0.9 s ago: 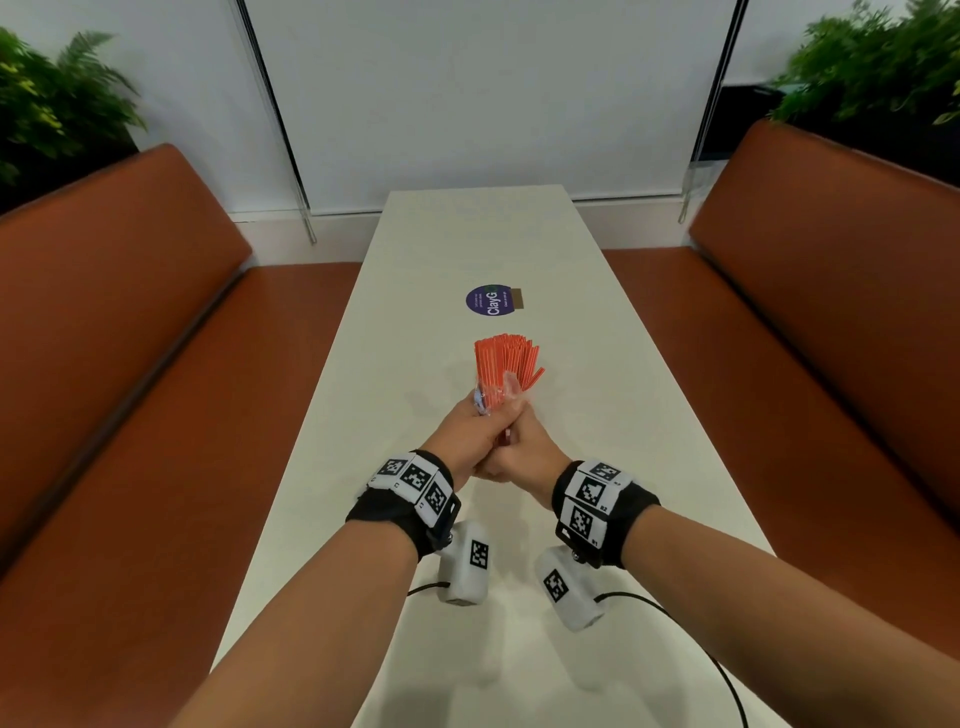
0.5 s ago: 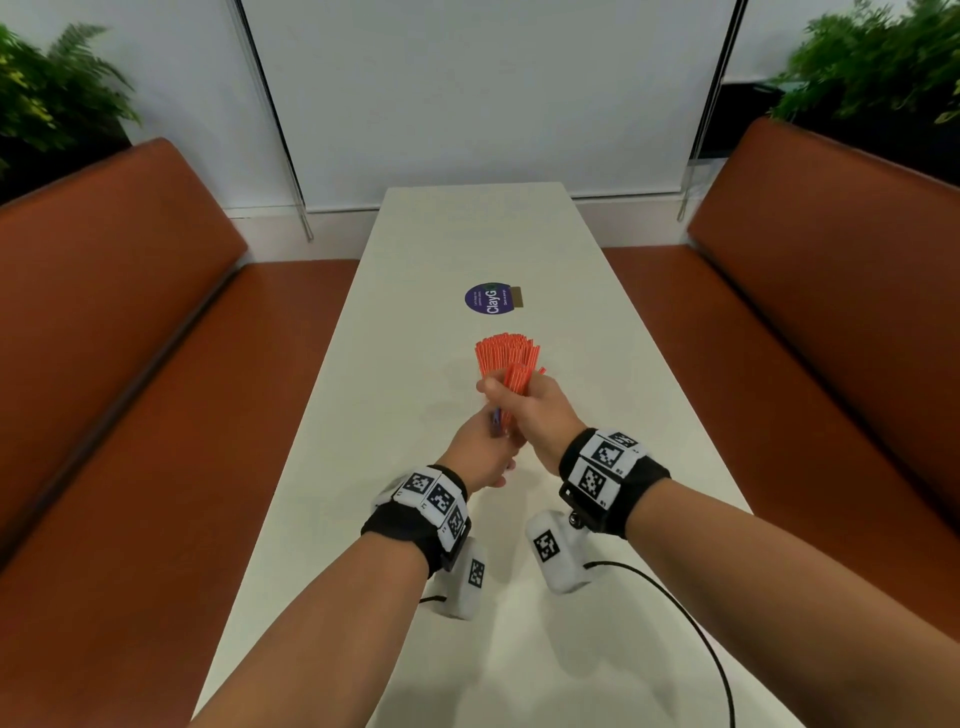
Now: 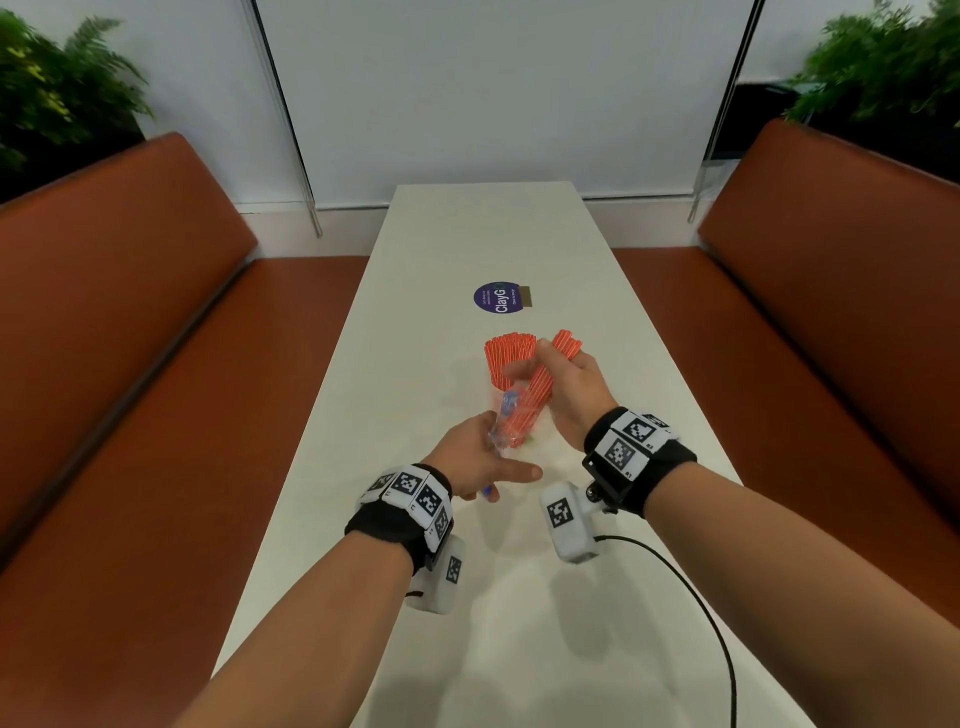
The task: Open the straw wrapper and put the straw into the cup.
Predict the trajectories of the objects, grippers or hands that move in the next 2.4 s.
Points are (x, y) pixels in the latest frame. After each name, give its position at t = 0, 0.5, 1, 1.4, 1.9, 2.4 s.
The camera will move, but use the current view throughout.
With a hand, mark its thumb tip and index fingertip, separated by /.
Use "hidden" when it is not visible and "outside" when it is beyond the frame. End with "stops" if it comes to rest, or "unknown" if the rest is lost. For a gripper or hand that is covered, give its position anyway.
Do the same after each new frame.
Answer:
bundle of orange straws: (537, 389) (584, 326) (541, 325) (527, 338) (533, 365) hidden
clear plastic wrapper with blue label: (504, 428) (519, 486) (534, 502) stops
left hand: (544, 468)/(518, 433) (531, 495)/(488, 493) (542, 410)/(481, 368) (550, 392)/(503, 357) (546, 387)/(507, 356) (547, 403)/(513, 361)
right hand: (540, 343)/(516, 363) (589, 282)/(582, 293) (539, 287)/(540, 292) (514, 309)/(525, 299) (520, 377)/(544, 326) (498, 355)/(494, 318)

